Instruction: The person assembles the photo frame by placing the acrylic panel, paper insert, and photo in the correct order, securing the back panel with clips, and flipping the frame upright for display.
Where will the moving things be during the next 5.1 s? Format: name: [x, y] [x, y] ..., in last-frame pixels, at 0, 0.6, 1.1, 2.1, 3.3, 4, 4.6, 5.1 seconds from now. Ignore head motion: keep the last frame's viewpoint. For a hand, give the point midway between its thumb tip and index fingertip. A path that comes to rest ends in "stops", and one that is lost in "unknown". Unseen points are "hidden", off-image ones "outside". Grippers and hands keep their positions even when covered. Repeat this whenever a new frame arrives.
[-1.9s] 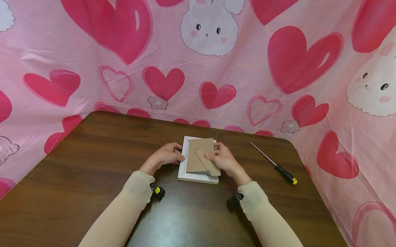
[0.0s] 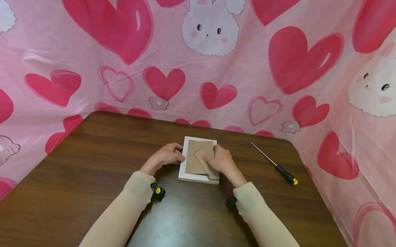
right hand: [207, 153] [207, 155] [205, 153] [204, 154] [203, 154] [243, 146] [279, 165] [277, 167]

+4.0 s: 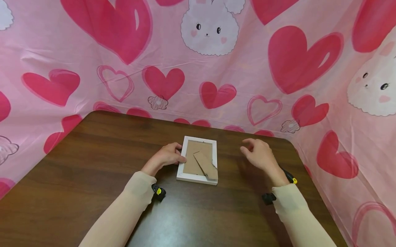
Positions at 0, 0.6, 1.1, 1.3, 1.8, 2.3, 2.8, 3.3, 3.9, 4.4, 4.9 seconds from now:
screwdriver with black and yellow handle: [286, 174] [274, 164] [275, 164] [275, 164] [271, 159] [251, 154] [236, 153] [234, 153] [231, 155] [229, 155] [227, 151]
right hand: [243, 146] [278, 164] [277, 167] [276, 167] [268, 161] [250, 156] [237, 156] [235, 154] [233, 157] [231, 157] [230, 154]

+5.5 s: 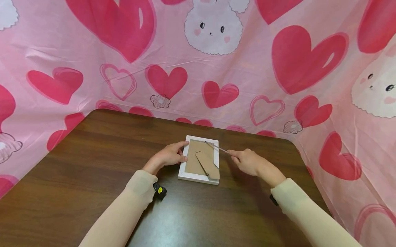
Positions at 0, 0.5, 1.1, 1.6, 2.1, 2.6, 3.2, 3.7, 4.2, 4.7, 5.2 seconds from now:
right hand: [230, 155] [229, 159] [230, 162] [229, 163] [229, 164] [228, 164] [227, 165] [228, 165] [228, 165] [228, 164] [230, 162]

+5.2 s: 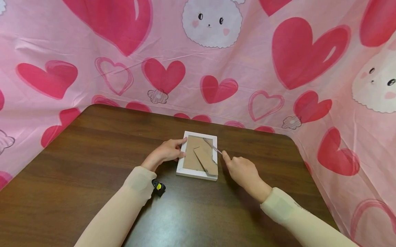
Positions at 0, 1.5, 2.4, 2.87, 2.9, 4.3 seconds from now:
screwdriver with black and yellow handle: [224, 156] [217, 159] [216, 162] stops
right hand: [229, 159] [216, 163] stops

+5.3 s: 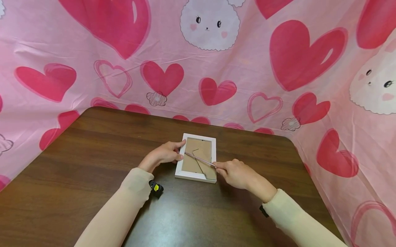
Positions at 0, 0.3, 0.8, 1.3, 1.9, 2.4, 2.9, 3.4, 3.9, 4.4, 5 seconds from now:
screwdriver with black and yellow handle: [215, 165] [215, 165] [214, 165] [214, 165] [231, 164] [234, 176] [234, 179] stops
right hand: [214, 169] [214, 168] [215, 168] [214, 168] [232, 171] [242, 182] [241, 185] [240, 186] [236, 186] stops

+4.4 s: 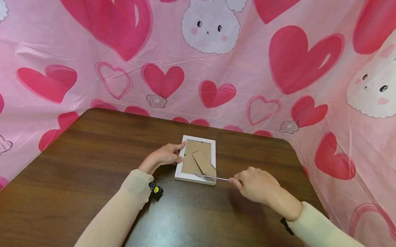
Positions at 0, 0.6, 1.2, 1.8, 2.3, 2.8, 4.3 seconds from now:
screwdriver with black and yellow handle: [231, 180] [231, 180] [231, 180] [230, 180] [230, 179] [229, 179] [241, 172]
right hand: [235, 188] [234, 188] [232, 188] [233, 189] [232, 188] [230, 188] [245, 181]

